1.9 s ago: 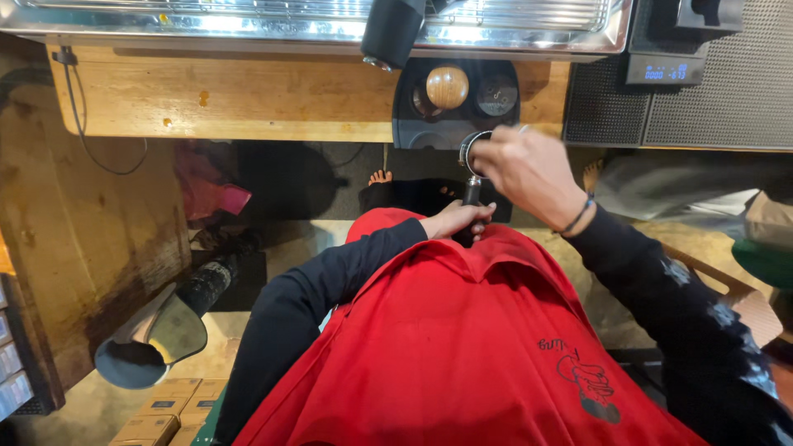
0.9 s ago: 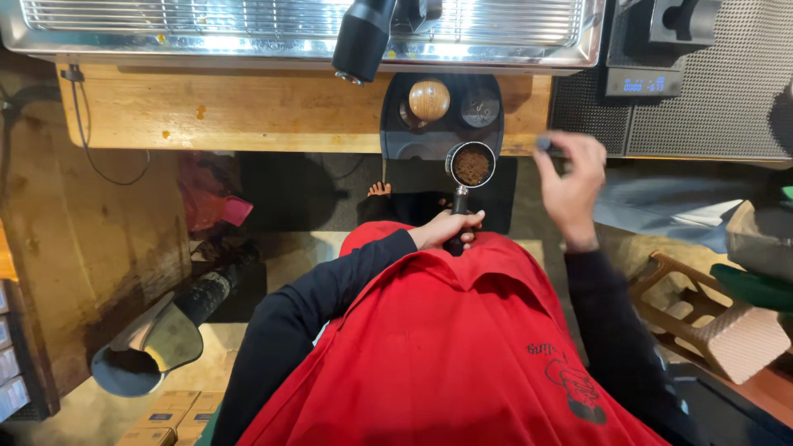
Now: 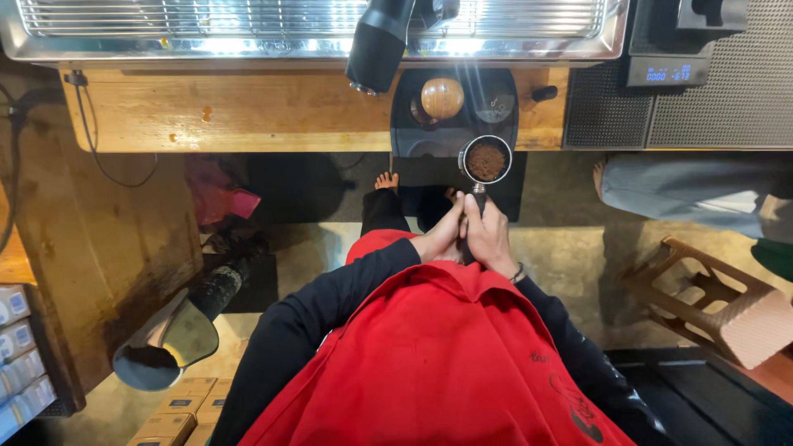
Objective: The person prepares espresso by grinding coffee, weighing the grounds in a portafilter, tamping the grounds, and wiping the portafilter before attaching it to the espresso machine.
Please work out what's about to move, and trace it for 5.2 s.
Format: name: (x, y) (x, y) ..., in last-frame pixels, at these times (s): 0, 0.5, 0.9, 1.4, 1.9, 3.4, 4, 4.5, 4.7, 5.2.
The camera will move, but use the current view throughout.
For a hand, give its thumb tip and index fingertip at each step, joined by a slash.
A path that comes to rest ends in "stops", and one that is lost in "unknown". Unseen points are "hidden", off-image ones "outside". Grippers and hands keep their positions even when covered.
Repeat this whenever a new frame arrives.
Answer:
metal dosing ring: (487, 159) (485, 158) (483, 160) (592, 124) stops
round black coffee distributor: (493, 105) (493, 105) (493, 105) (493, 105) (493, 108) (487, 161) (490, 108) (490, 103) stops
wooden-handled tamper: (442, 98) (442, 98) (442, 98) (442, 98) (442, 98) (442, 98) (442, 98) (444, 128) (468, 157) (478, 154)
left hand: (461, 193)/(463, 237) (465, 193)/(465, 233) (471, 193)/(491, 224) (462, 193)/(498, 232) (462, 190)/(484, 230) (461, 191)/(484, 231) (463, 190)/(482, 231) (464, 190)/(472, 232) stops
right hand: (472, 193)/(467, 217) (473, 192)/(472, 214) (463, 180)/(501, 135) (550, 142)/(590, 110) (481, 131)/(488, 83) (482, 97)/(533, 126) (487, 133)/(495, 89) (443, 141)/(463, 140) (472, 187)/(476, 188) (476, 149)/(490, 157)

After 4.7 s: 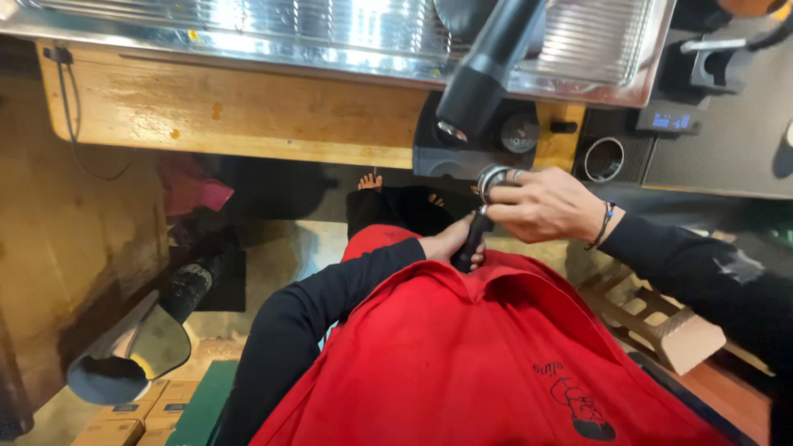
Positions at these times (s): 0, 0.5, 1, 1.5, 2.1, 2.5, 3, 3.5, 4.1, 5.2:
black-handled portafilter: (481, 217) (483, 214) (485, 209) (489, 208) (341, 133) outside outside outside stops
wooden-handled tamper: (498, 183) (503, 180) (470, 130) (474, 120) stops
steel pitcher: (477, 17) (477, 17) (477, 17) (477, 17) (477, 17) (477, 17) (477, 17) (477, 17) (477, 17) outside
left hand: (474, 216)/(482, 249) (477, 218)/(482, 246) (474, 210)/(486, 245) (435, 204)/(443, 216) (341, 193)/(312, 114) outside (40, 1)/outside (170, 74)/outside (375, 180)/(385, 171) (376, 114)/(371, 139)
right hand: (501, 214)/(505, 215) (504, 176)/(517, 184) (483, 142)/(467, 124) (456, 208)/(459, 218) (338, 159)/(333, 158) outside outside (268, 8)/(222, 50) (360, 134)/(361, 177) (536, 56)/(513, 41)

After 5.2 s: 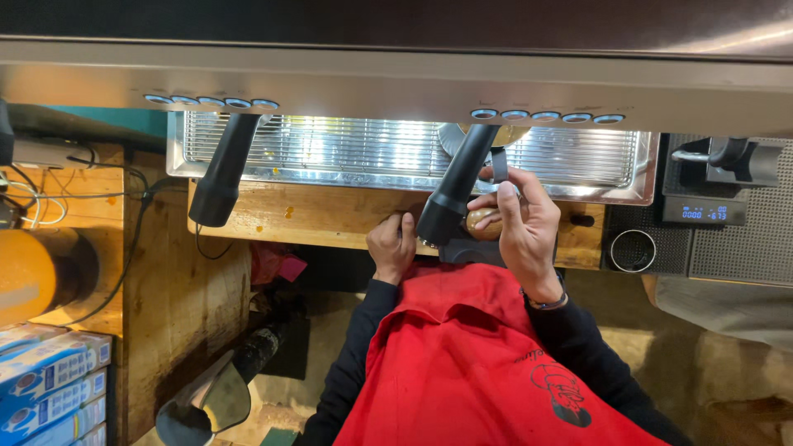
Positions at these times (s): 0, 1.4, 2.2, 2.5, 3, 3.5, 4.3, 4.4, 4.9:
steel pitcher: (493, 139) (474, 137) (499, 133) (504, 132) (504, 136) (511, 136) (345, 126) (327, 130) (286, 124)
left hand: (407, 215)/(404, 234) (416, 209)/(409, 222) (416, 209)/(409, 221) (417, 209)/(410, 222) (417, 209)/(411, 219) (418, 209)/(411, 219) (243, 194)/(162, 176) (185, 126)/(91, 74) (210, 184)/(167, 186)
right hand: (509, 182)/(493, 170) (504, 173)/(486, 174) (527, 168)/(511, 170) (530, 167)/(512, 172) (540, 170)/(522, 171) (546, 173)/(529, 170) (380, 165)/(369, 176) (359, 167)/(353, 181) (298, 171)/(307, 193)

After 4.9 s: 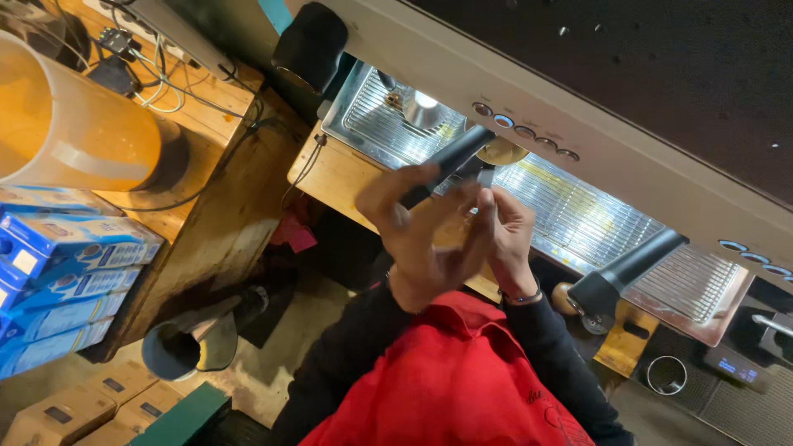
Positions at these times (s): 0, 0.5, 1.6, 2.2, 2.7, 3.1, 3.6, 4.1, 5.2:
black-handled portafilter: (629, 269) (644, 254) (514, 260) (187, 347) (199, 350) (204, 339) (168, 353) (160, 379) (135, 405)
steel pitcher: (498, 154) (481, 153) (481, 153) hidden hidden hidden hidden hidden hidden
tan cleaning cloth: (216, 342) (216, 342) (216, 342) (218, 335) (209, 369) (203, 374) (100, 407) (137, 366) (107, 381)
left hand: (483, 192)/(472, 183) (478, 290)/(480, 289) (444, 319)/(450, 286) (234, 335)/(225, 352) (210, 365)/(214, 356) (194, 373)/(213, 366) (117, 413)/(111, 403) (126, 373)/(88, 377) (78, 404)/(48, 398)
right hand: (484, 194)/(467, 211) (730, 290)/(643, 248) (461, 271)/(479, 290) (203, 374)/(208, 373) (216, 357)/(226, 342) (224, 344)/(228, 332) (187, 360)/(197, 365) (169, 406)/(175, 402) (158, 440)/(161, 436)

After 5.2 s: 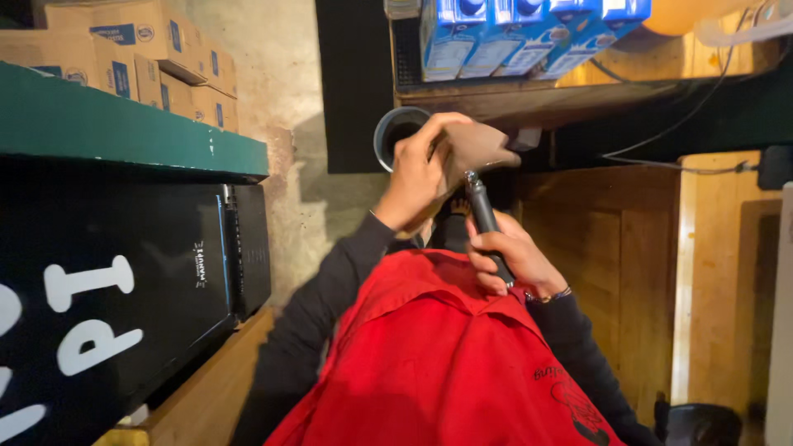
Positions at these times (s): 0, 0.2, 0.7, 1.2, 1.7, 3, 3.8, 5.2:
black-handled portafilter: (476, 192) (503, 169) (635, 264) (675, 420) outside outside outside outside
tan cleaning cloth: (475, 149) (447, 226) (433, 167) (424, 178) stops
left hand: (449, 140)/(472, 118) (434, 199)/(446, 183) (422, 150)/(427, 146) (632, 400)/(644, 392) outside outside outside outside
right hand: (474, 242)/(470, 239) (490, 232)/(486, 224) (590, 326)/(586, 311) (604, 440)/(609, 440) outside outside outside outside

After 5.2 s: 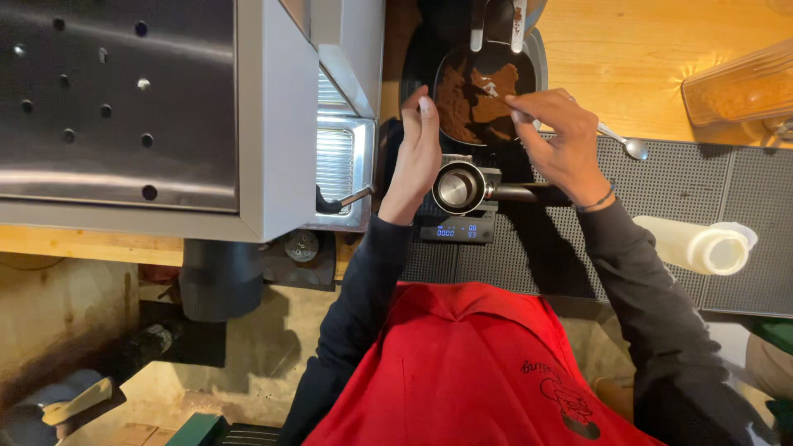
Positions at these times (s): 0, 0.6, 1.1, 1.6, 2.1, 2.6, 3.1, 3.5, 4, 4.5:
metal spoon: (508, 99) (516, 84) (541, 86) (529, 94) (543, 125) (521, 192) (520, 78) (527, 97) (529, 146) (525, 156)
left hand: (425, 99)/(422, 86) (425, 96)/(422, 85) (432, 103)/(428, 93) (430, 105)/(434, 93) (412, 142)/(414, 109) (403, 152)/(410, 120) (427, 111)/(432, 95) (425, 114)/(429, 93) (419, 117)/(426, 97) (418, 121)/(426, 103)
right hand: (515, 108)/(504, 105) (523, 94)/(510, 92) (568, 83)/(560, 83) (548, 86)/(542, 88) (579, 111)/(575, 109) (547, 179)/(544, 172) (542, 74)/(538, 75) (555, 88)/(553, 90) (560, 137)/(557, 134) (560, 145)/(560, 142)

